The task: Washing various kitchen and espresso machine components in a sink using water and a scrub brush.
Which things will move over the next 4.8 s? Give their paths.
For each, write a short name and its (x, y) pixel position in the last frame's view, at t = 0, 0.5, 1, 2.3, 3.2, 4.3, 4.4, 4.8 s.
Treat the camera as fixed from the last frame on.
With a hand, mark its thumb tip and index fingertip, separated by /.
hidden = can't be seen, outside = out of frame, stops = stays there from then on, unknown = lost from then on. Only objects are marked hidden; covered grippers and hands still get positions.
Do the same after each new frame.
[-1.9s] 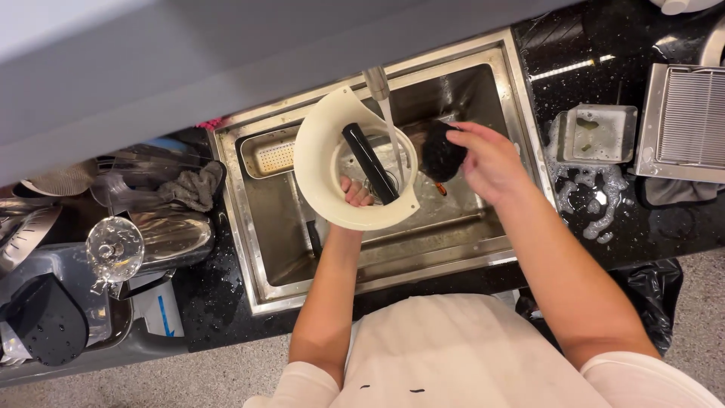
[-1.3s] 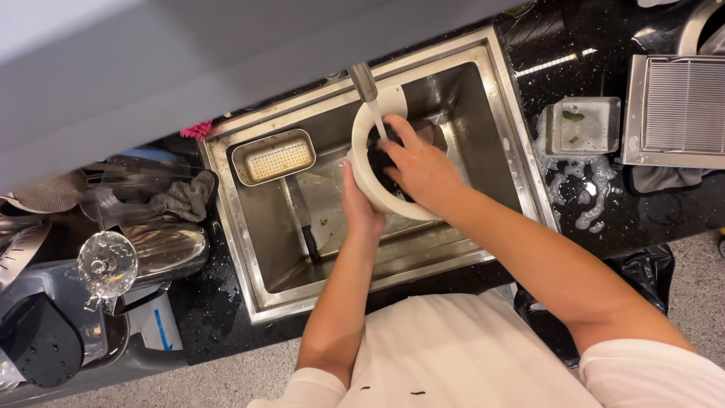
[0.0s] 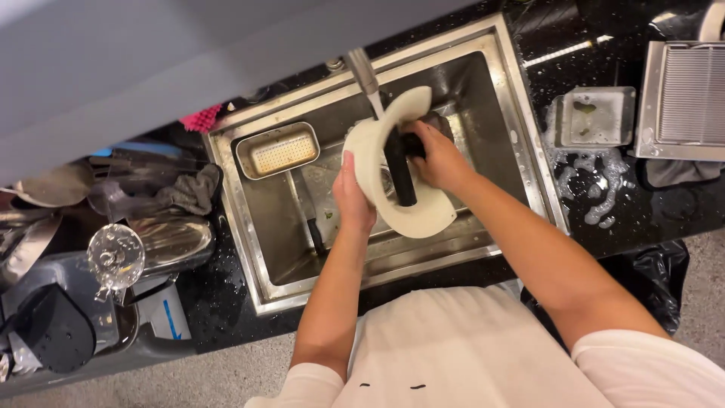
white plastic hopper with black crossbar: (394, 164) (387, 171) (384, 179) (349, 173) (399, 169) (367, 168) (369, 167) (364, 162)
black mesh scrubber: (412, 145) (417, 151) (407, 171) (375, 195) hidden (462, 150) (446, 147) (400, 189)
left hand: (345, 158)/(364, 153) (347, 159)/(361, 156) (344, 162)/(356, 164) (305, 165)/(330, 171) (322, 168)/(372, 164) (375, 204)/(372, 160) (383, 206)/(371, 162) (390, 205)/(367, 161)
right hand: (412, 159)/(405, 134) (405, 170)/(405, 160) (399, 177)/(396, 170) (383, 219)/(374, 208) (437, 172)/(414, 158) (458, 154)/(450, 140) (449, 161)/(436, 145) (417, 209)/(390, 181)

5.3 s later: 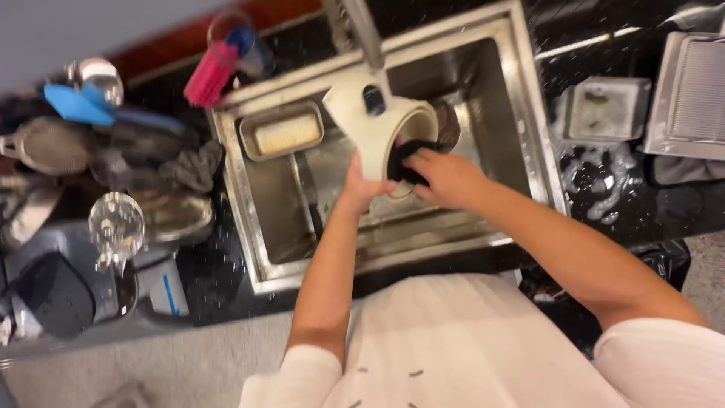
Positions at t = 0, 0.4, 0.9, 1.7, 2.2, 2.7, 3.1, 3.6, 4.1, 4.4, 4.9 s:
white plastic hopper with black crossbar: (383, 130) (379, 128) (376, 141) (385, 159) (386, 156) (388, 158) (386, 156) (395, 149) (387, 157) (391, 146) (410, 145)
black mesh scrubber: (412, 162) (394, 184) (405, 188) (464, 134) (476, 140) (474, 138) (449, 151) (444, 153) (410, 176) (447, 173) (435, 176)
left hand: (394, 190)/(379, 144) (369, 163)/(372, 143) (365, 153)/(373, 136) (318, 141)/(383, 143) (320, 138)/(381, 137) (318, 145)/(386, 135) (335, 146)/(383, 138) (373, 153)/(391, 141) (371, 152)/(379, 143) (443, 181)/(413, 141) (398, 213)/(389, 207)
right hand: (419, 192)/(407, 167) (388, 187)/(378, 164) (407, 189)/(391, 178) (479, 115)/(469, 109) (500, 117)/(489, 109) (504, 118)/(477, 100) (481, 139)/(453, 117) (439, 157)/(441, 132) (405, 172)/(407, 161) (458, 125)/(420, 139) (452, 139)/(431, 142)

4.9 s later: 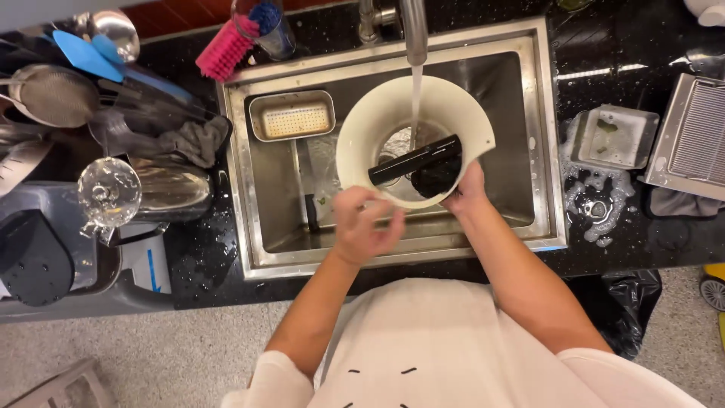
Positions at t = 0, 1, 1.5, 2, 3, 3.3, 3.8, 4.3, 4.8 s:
white plastic hopper with black crossbar: (415, 144) (420, 144) (427, 137) (419, 145) (386, 143) (386, 142) (378, 142) (383, 141) (386, 142)
black mesh scrubber: (436, 177) (466, 165) (445, 144) (427, 128) (455, 168) (470, 164) (429, 161) (422, 145) (427, 142)
left hand: (400, 208)/(394, 201) (352, 161)/(384, 149) (385, 174)/(377, 140) (400, 194)/(376, 139) (358, 182)/(348, 157) (351, 181)/(356, 165) (348, 179)/(345, 165) (365, 186)/(349, 160) (364, 187)/(352, 166)
right hand: (457, 142)/(435, 143) (478, 135)/(473, 132) (442, 154)/(447, 131) (405, 160)/(401, 147) (467, 162)/(471, 151) (494, 153)/(498, 144) (439, 174)/(429, 147) (423, 169)/(413, 133) (418, 167)/(416, 133)

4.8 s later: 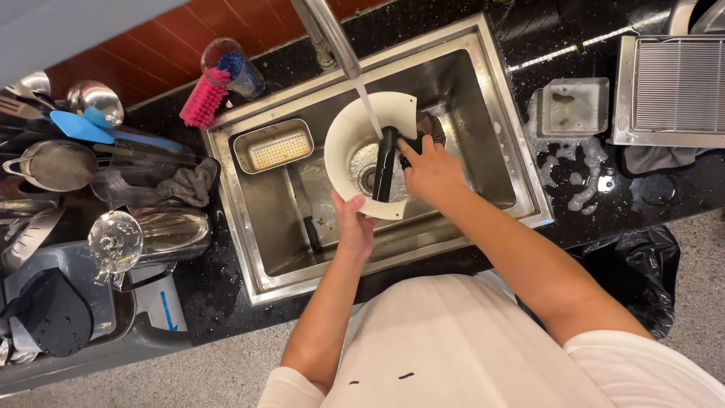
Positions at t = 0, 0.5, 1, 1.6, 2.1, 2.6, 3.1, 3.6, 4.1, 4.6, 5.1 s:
white plastic hopper with black crossbar: (373, 154) (369, 154) (368, 144) (381, 128) (409, 118) (414, 109) (419, 140) (393, 145) (397, 154) (391, 145) (420, 178)
black mesh scrubber: (412, 147) (420, 157) (438, 162) (434, 157) (376, 173) (370, 127) (446, 85) (398, 146) (393, 106) (384, 126) (445, 154)
left hand: (357, 200)/(345, 182) (347, 195)/(347, 183) (328, 183)/(354, 167) (327, 154)/(354, 125) (351, 140)/(371, 135) (344, 134)/(373, 114) (419, 180)/(389, 138) (350, 141)/(371, 142) (362, 144)/(382, 144) (350, 151)/(371, 140) (392, 160)/(389, 183)
right hand: (408, 173)/(401, 141) (418, 172)/(416, 152) (444, 150)/(439, 142) (430, 162)/(435, 142) (380, 199)/(364, 175) (364, 147)/(358, 104) (416, 98)/(434, 69) (392, 174)/(385, 141) (392, 124)/(387, 93) (373, 157)/(372, 131) (422, 118)/(432, 131)

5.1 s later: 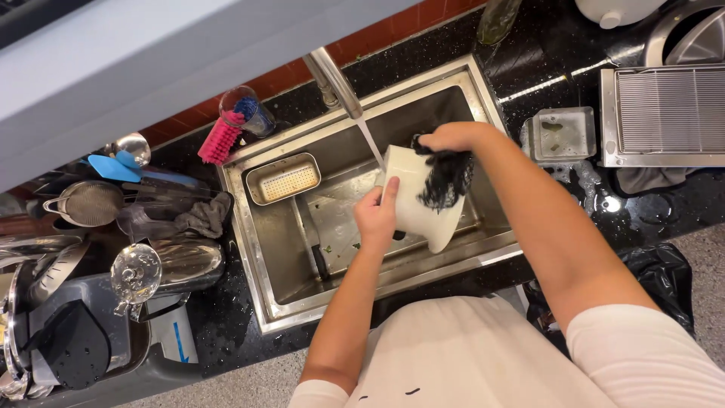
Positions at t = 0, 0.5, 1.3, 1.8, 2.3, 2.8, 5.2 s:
white plastic hopper with black crossbar: (421, 197) (418, 199) (381, 153) (369, 178) (392, 218) (397, 200) outside
black mesh scrubber: (444, 176) (423, 200) (466, 162) (464, 181) (432, 187) (429, 203) hidden
left hand: (394, 182)/(391, 203) (385, 168)/(398, 180) (337, 173)/(356, 162) (340, 194)/(345, 207) (350, 185)/(362, 191) (378, 227)/(361, 198) outside
right hand: (421, 142)/(431, 154) (413, 164)/(425, 160) (493, 132)/(485, 114) (475, 148)/(463, 147) (425, 211)/(423, 196) (420, 216)/(412, 206) unknown

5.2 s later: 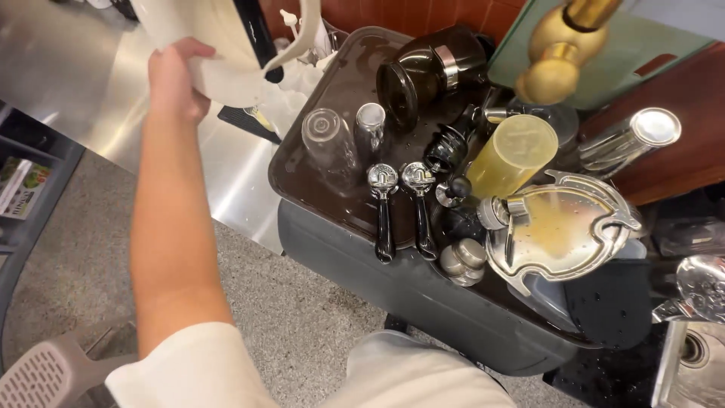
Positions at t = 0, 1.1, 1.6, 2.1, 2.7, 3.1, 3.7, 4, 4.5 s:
white plastic hopper with black crossbar: (232, 40) (340, 25) (340, 25) hidden hidden hidden hidden hidden hidden
left hand: (205, 48)/(199, 34) (303, 1)/(288, 12) (413, 179)/(435, 168) outside outside outside outside outside outside

